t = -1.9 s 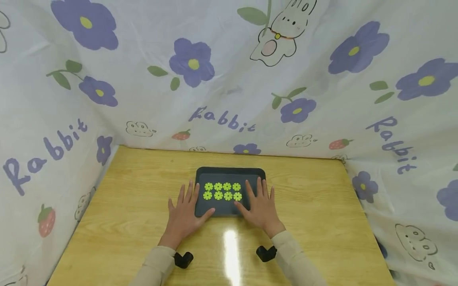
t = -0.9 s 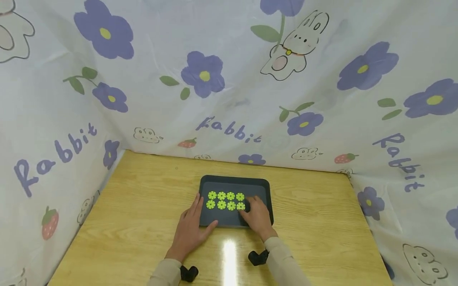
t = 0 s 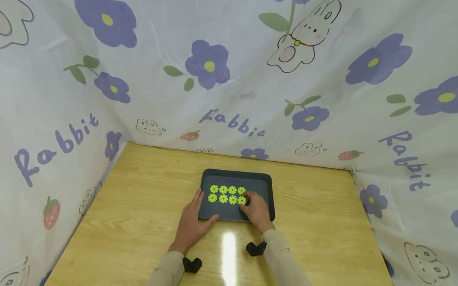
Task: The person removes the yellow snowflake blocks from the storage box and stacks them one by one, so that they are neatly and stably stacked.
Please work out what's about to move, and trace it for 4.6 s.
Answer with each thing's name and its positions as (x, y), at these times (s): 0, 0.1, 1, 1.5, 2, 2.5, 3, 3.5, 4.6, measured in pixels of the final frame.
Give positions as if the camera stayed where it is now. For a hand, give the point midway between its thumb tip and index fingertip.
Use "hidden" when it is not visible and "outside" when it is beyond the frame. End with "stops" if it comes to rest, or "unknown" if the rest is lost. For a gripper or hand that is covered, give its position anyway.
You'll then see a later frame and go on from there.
yellow snowflake block: (242, 200) (242, 200) (244, 201) (274, 189) (285, 202) (290, 203) hidden hidden (290, 203)
right hand: (233, 199) (233, 199) (236, 200) (265, 189) (277, 201) (281, 202) (271, 201) (270, 196) (234, 190)

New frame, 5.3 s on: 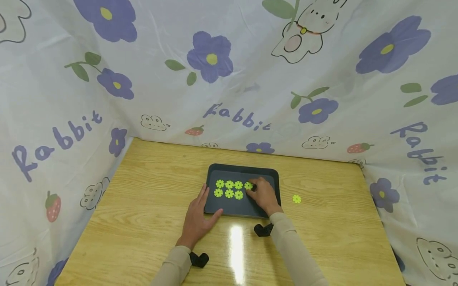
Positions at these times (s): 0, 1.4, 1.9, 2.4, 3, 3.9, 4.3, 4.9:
yellow snowflake block: (248, 186) (289, 179) (301, 195) (298, 197) stops
right hand: (240, 185) (279, 179) (292, 194) (290, 196) (289, 197) (291, 195) (284, 182) (240, 188)

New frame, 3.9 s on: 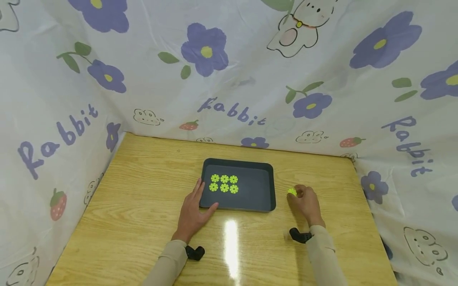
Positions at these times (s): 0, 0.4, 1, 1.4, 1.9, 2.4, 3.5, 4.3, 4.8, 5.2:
yellow snowflake block: (234, 189) (234, 189) (234, 189) (234, 189) (234, 189) (234, 189) (242, 186) (290, 182) (296, 191) (293, 192)
right hand: (286, 189) (279, 176) (235, 183) (227, 189) (226, 189) (226, 189) (233, 186) (280, 183) (287, 191) (285, 192)

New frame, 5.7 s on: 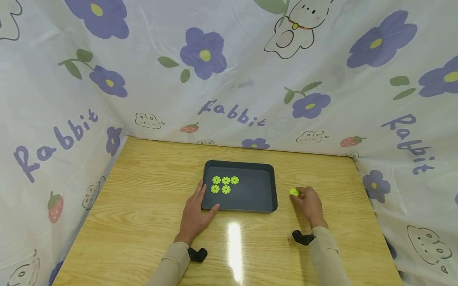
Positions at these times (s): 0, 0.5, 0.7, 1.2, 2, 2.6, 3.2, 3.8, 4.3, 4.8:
yellow snowflake block: (235, 180) (235, 180) (235, 180) (235, 180) (234, 180) (235, 183) (238, 185) (254, 179) (288, 177) (296, 189)
right hand: (287, 191) (286, 191) (287, 187) (265, 167) (227, 180) (227, 183) (230, 185) (246, 179) (279, 177) (289, 188)

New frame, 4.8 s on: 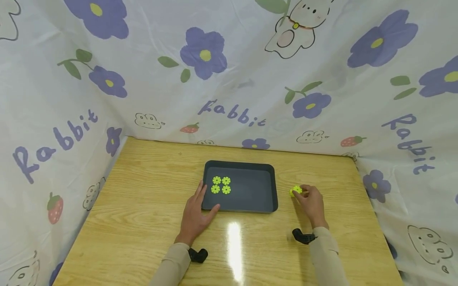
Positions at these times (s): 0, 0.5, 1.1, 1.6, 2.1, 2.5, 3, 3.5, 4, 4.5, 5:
right hand: (289, 188) (287, 190) (286, 190) (286, 181) (255, 171) (233, 179) (220, 189) stops

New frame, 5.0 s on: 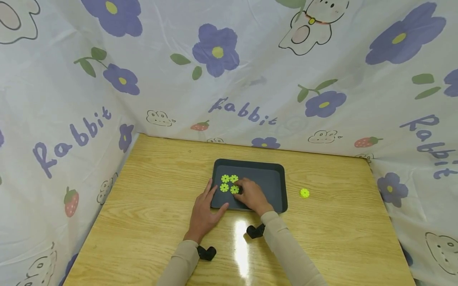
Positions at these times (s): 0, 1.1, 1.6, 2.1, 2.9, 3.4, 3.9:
yellow snowflake block: (235, 189) (236, 191) (240, 190) (263, 179) (312, 191) (306, 191) (305, 192)
right hand: (227, 189) (227, 189) (232, 189) (254, 180) (302, 189) (297, 190) (296, 191)

